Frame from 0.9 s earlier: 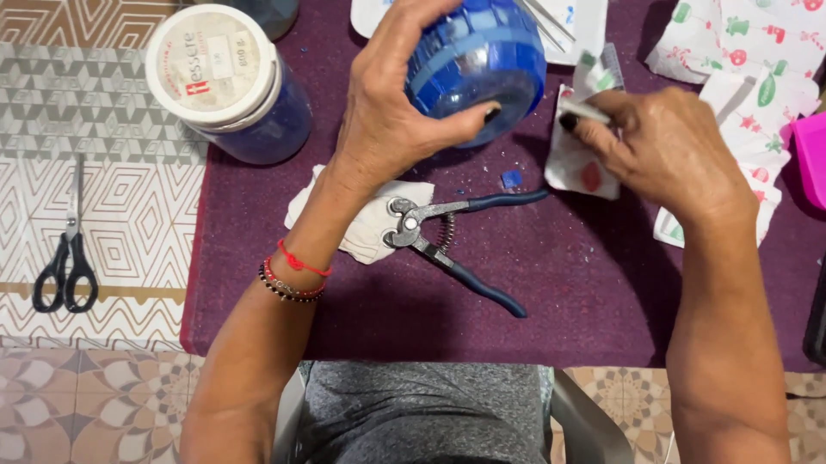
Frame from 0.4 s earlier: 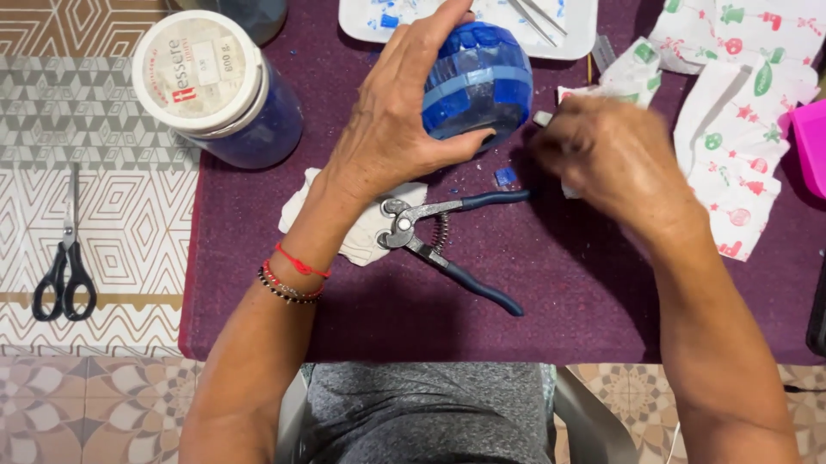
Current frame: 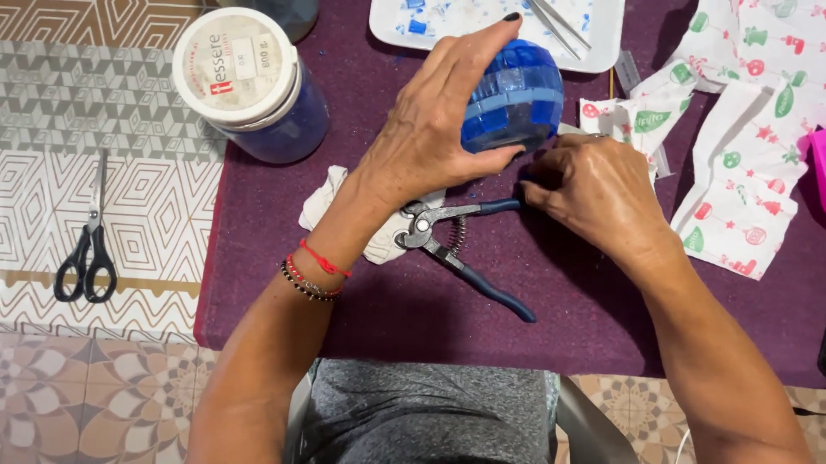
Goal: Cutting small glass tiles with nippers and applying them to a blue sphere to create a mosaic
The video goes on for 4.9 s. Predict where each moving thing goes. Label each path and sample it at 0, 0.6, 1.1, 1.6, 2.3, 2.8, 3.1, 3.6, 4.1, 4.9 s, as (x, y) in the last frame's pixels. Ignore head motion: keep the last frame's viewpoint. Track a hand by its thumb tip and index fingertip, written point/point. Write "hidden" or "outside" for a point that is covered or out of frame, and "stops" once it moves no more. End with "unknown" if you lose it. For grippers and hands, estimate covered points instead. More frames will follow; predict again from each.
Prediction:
small blue glass tile: (552, 153) (602, 97) (605, 90) (553, 119) (536, 130) (526, 122) stops
left hand: (519, 139)/(510, 30) (525, 138)/(516, 32) (524, 143)/(516, 36) (519, 140)/(522, 40) stops
right hand: (522, 185)/(540, 168) (603, 103)/(607, 72) (620, 85)/(631, 46) (572, 125)/(576, 107) (541, 143)/(540, 143) (536, 134)/(528, 139) (536, 134)/(530, 128) (537, 127)/(535, 127) (541, 140)/(531, 132) (536, 152)/(531, 139)

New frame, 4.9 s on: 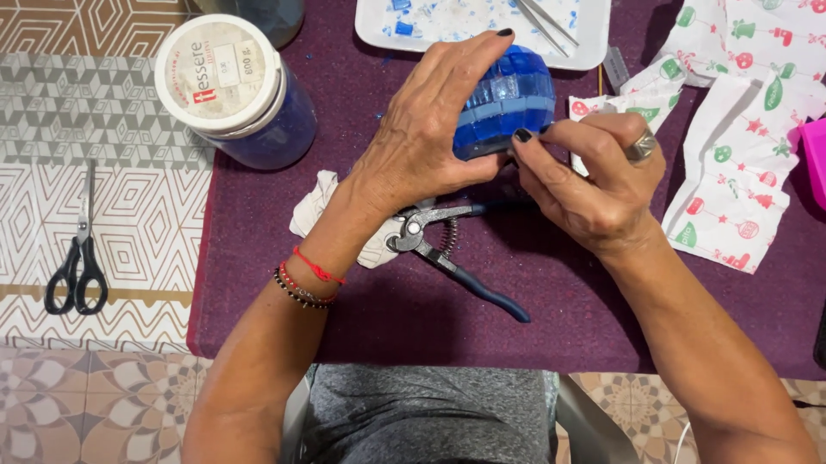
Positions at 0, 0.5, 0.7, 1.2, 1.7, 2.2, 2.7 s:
blue mosaic glass sphere bowl: (501, 102) (500, 101) (500, 101) (501, 102) (504, 107) (476, 90) (480, 90)
small blue glass tile: (514, 124) (514, 123) (513, 123) (519, 124) (518, 135) (587, 97) (578, 99)
left hand: (509, 144)/(506, 40) (514, 150)/(505, 36) (504, 146)/(505, 39) (510, 151)/(504, 38) (505, 151)/(516, 48) (509, 114)/(544, 97) (503, 145)/(542, 115)
right hand: (522, 152)/(517, 139) (598, 163)/(583, 125) (536, 173)/(523, 139) (506, 142)/(526, 100) (516, 141)/(524, 124) (596, 100)/(599, 80) (584, 105)/(587, 85)

